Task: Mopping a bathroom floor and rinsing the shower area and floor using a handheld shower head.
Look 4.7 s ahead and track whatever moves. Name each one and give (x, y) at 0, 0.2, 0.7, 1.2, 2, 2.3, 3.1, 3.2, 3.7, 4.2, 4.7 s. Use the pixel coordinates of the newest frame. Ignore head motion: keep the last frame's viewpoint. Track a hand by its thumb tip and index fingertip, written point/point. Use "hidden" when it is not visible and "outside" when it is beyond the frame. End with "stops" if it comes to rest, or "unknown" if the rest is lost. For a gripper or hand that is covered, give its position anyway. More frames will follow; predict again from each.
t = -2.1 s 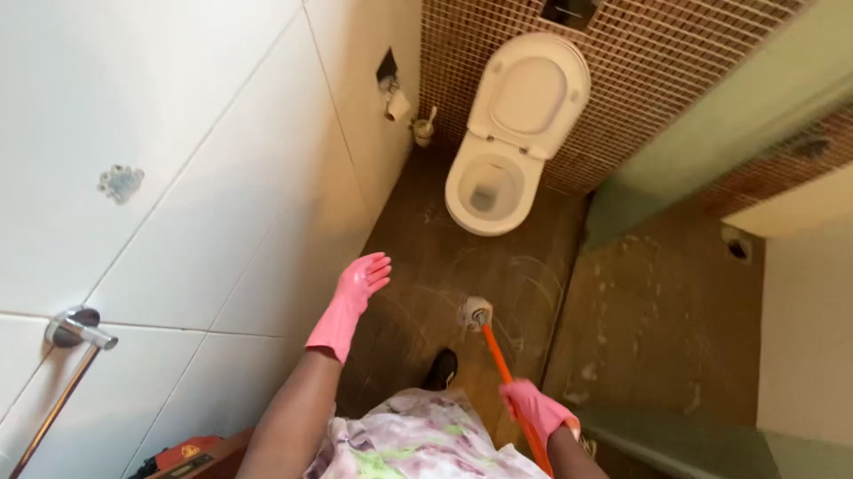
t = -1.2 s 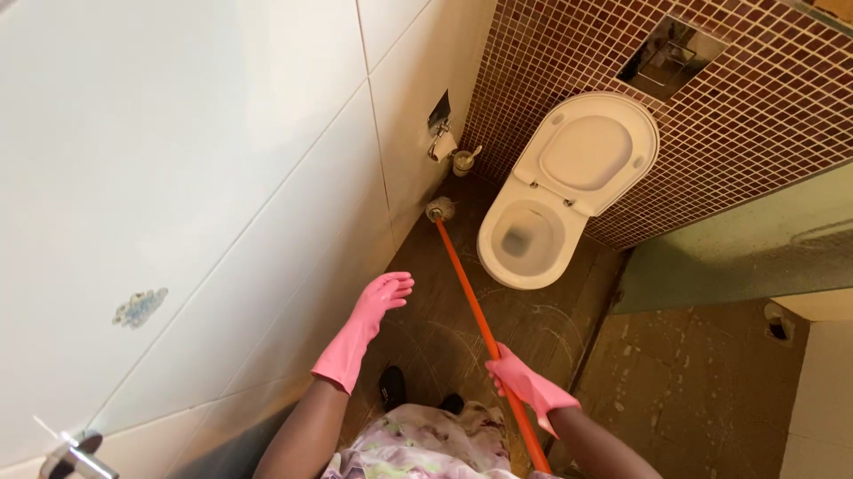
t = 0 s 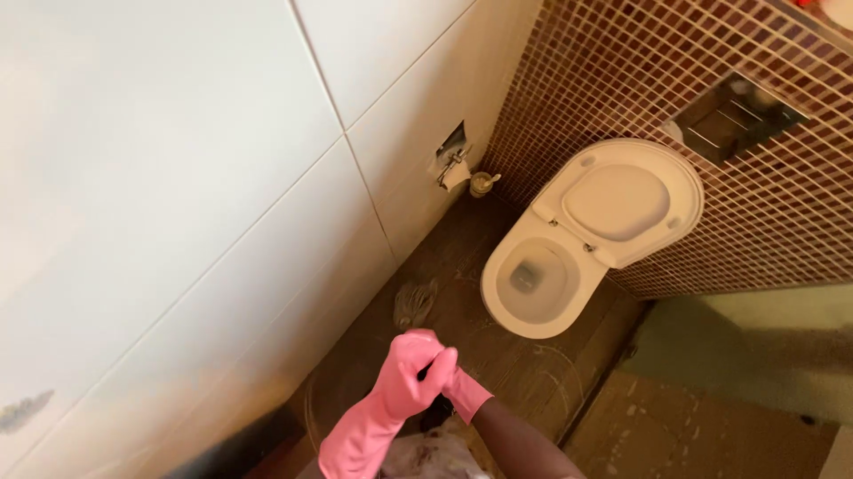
string mop with orange handle: (416, 317) (423, 324) (496, 258) (466, 322) (482, 282) (505, 380) (516, 439) (492, 439) (586, 444) (707, 390) (707, 444)
left hand: (448, 349)/(437, 379) (427, 357)/(417, 381) (461, 306)/(464, 328) (465, 338)/(448, 374) (442, 322)/(446, 347) (445, 350)/(441, 385) outside outside outside (734, 449)/(722, 452) (793, 457)/(758, 464)
right hand: (407, 363)/(407, 360) (409, 372)/(410, 363) (464, 282)/(474, 283) (423, 369)/(423, 362) (447, 299)/(453, 300) (448, 370)/(454, 368) (473, 428)/(465, 439) (447, 424)/(443, 420) (510, 443)/(515, 434) (639, 375)/(644, 384) (632, 394)/(632, 401)

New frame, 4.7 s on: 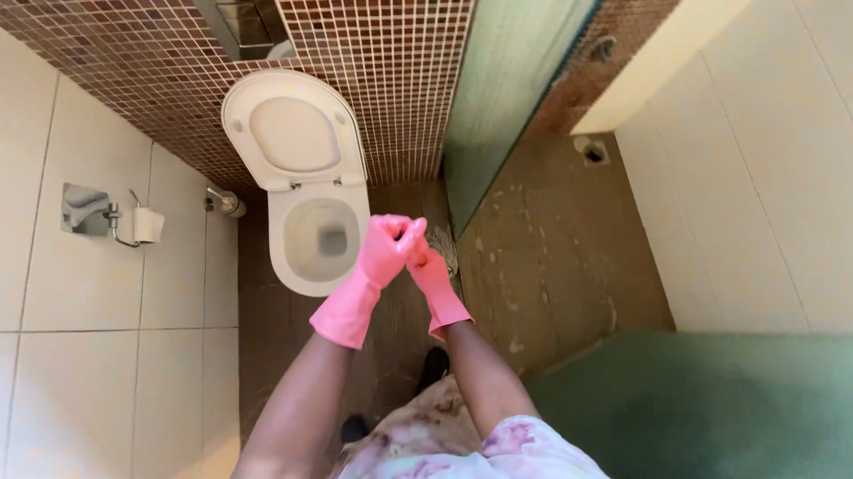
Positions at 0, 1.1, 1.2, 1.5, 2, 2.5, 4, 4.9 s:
string mop with orange handle: (441, 249) (313, 454) outside outside outside outside outside (551, 240)
left hand: (424, 223)/(418, 249) outside outside outside outside outside outside (600, 302)/(572, 316)
right hand: (407, 255)/(417, 258) (296, 462)/(291, 450) outside outside outside outside outside (518, 271)/(530, 261)

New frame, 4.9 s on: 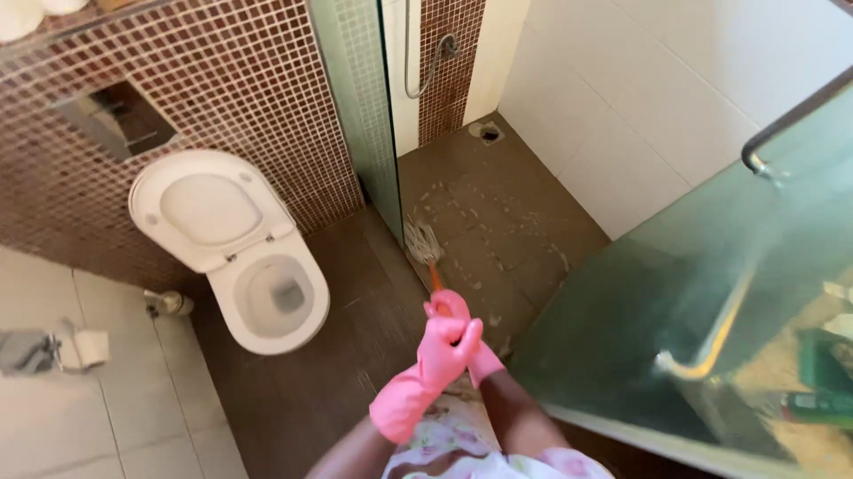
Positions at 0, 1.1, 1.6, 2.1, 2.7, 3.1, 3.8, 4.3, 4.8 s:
string mop with orange handle: (436, 279) (464, 195) (485, 222) (428, 198) (452, 270) (438, 226) (343, 219) (331, 204) (308, 166)
left hand: (480, 327)/(462, 347) (464, 211)/(460, 227) (464, 220)/(450, 235) (429, 156)/(424, 180) (447, 201)/(442, 227) (293, 131)/(313, 104) (256, 268)/(272, 263) (246, 334)/(262, 325) (310, 251)/(320, 245)
right hand: (430, 313)/(435, 300) (448, 215)/(453, 226) (456, 238)/(461, 242) (422, 227)/(420, 226) (438, 274)/(441, 276) (406, 197)/(420, 210) (313, 184)/(319, 186) (299, 169)/(314, 165) (380, 207)/(376, 205)

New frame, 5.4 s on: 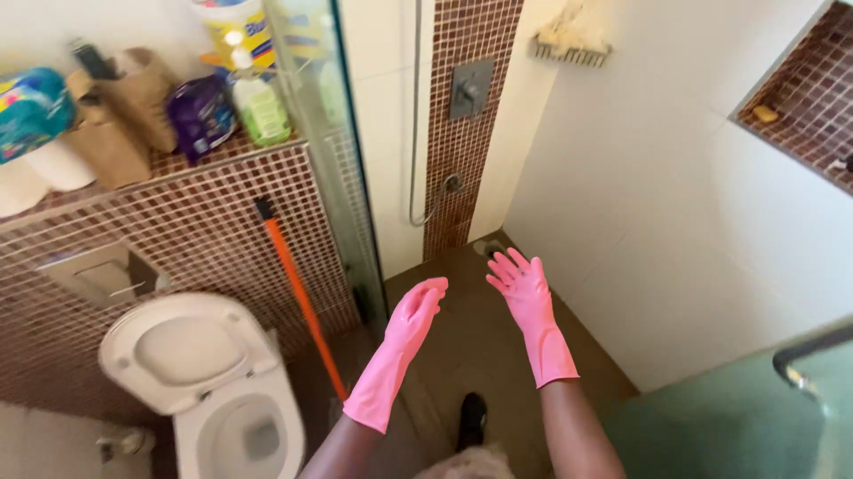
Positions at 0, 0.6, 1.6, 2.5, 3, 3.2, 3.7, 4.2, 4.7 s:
chrome handheld shower head: hidden outside hidden hidden (567, 110) (569, 157) (608, 200) (612, 211) (589, 216)
chrome shower mixer lever: (472, 96) (472, 96) (483, 58) (554, 47) stops
left hand: (434, 292)/(442, 283) (438, 72)/(421, 54) unknown
right hand: (538, 256)/(509, 248) (477, 147)/(473, 144) (457, 124)/(468, 123) unknown

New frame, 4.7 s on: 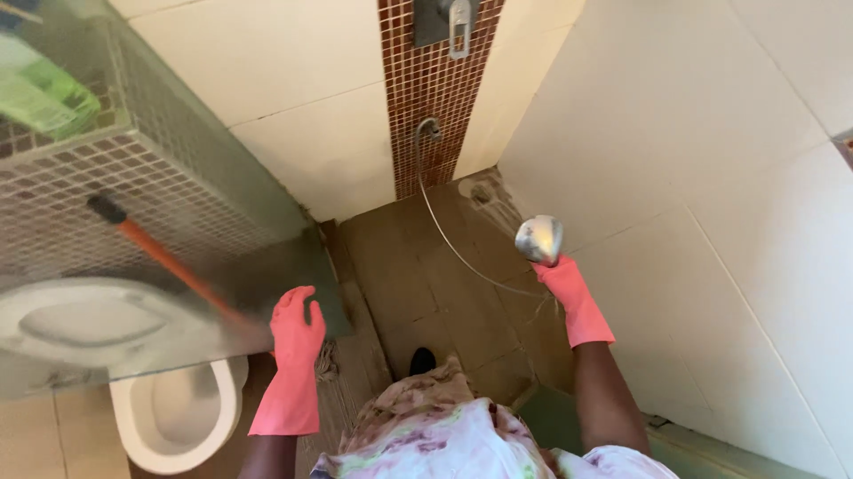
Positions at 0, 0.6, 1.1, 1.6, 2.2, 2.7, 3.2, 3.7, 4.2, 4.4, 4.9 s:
chrome handheld shower head: (540, 243) (464, 256) (428, 244) (400, 238) (332, 259) (341, 256) (319, 254) (384, 260) (418, 247) (385, 258) (425, 272)
chrome shower mixer lever: (458, 28) (458, 28) (458, 28) (458, 28) (458, 28) (428, 42) (439, 55) (428, 94) (428, 94) (428, 94) hidden
left hand: (313, 303)/(310, 289) (341, 356)/(342, 341) (272, 329)/(226, 319) (368, 296)/(355, 277) (357, 260)/(355, 252) (362, 257)/(357, 247) (345, 259)/(342, 251) (398, 270)/(397, 265) (314, 361)/(309, 331) (300, 377)/(299, 345) (301, 370)/(301, 351)
right hand: (532, 261)/(537, 265) (478, 273)/(477, 266) (442, 261)/(429, 243) (405, 262)/(408, 251) (370, 259)/(368, 243) (431, 77)/(453, 57) (451, 102)/(478, 60) (395, 283)/(399, 272) (421, 269)/(425, 255) (409, 274)/(409, 257) (443, 300)/(450, 291)

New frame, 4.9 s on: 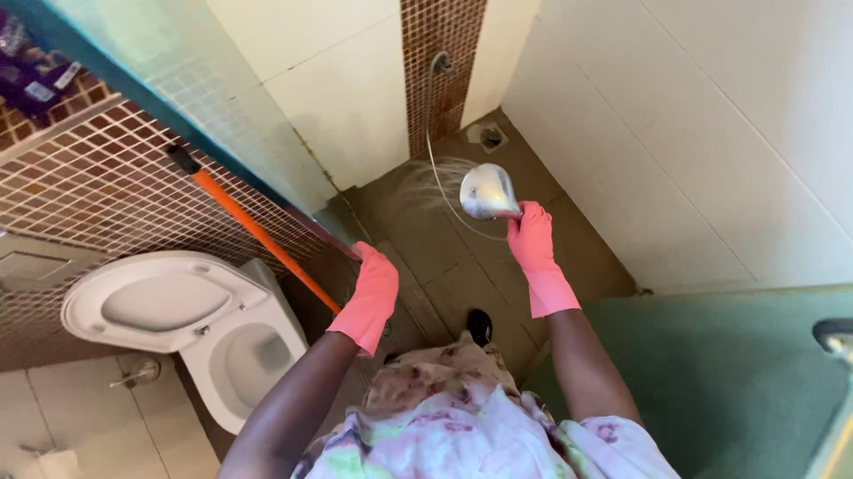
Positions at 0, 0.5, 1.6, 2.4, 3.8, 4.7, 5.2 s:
chrome handheld shower head: (490, 196) (507, 226) (535, 277) (519, 281) (500, 289) (510, 267) (561, 324)
left hand: (380, 298)/(375, 282) (373, 297)/(368, 284) (419, 307)/(422, 301) (410, 315)/(412, 305) (373, 209)/(343, 188) (470, 270)/(484, 253) (468, 290)/(480, 276)
right hand: (510, 221)/(517, 211) (521, 248)/(533, 235) (562, 291)/(567, 282) (551, 286)/(552, 277) (532, 295)/(530, 286) (529, 286)/(535, 277) (537, 301)/(530, 303)

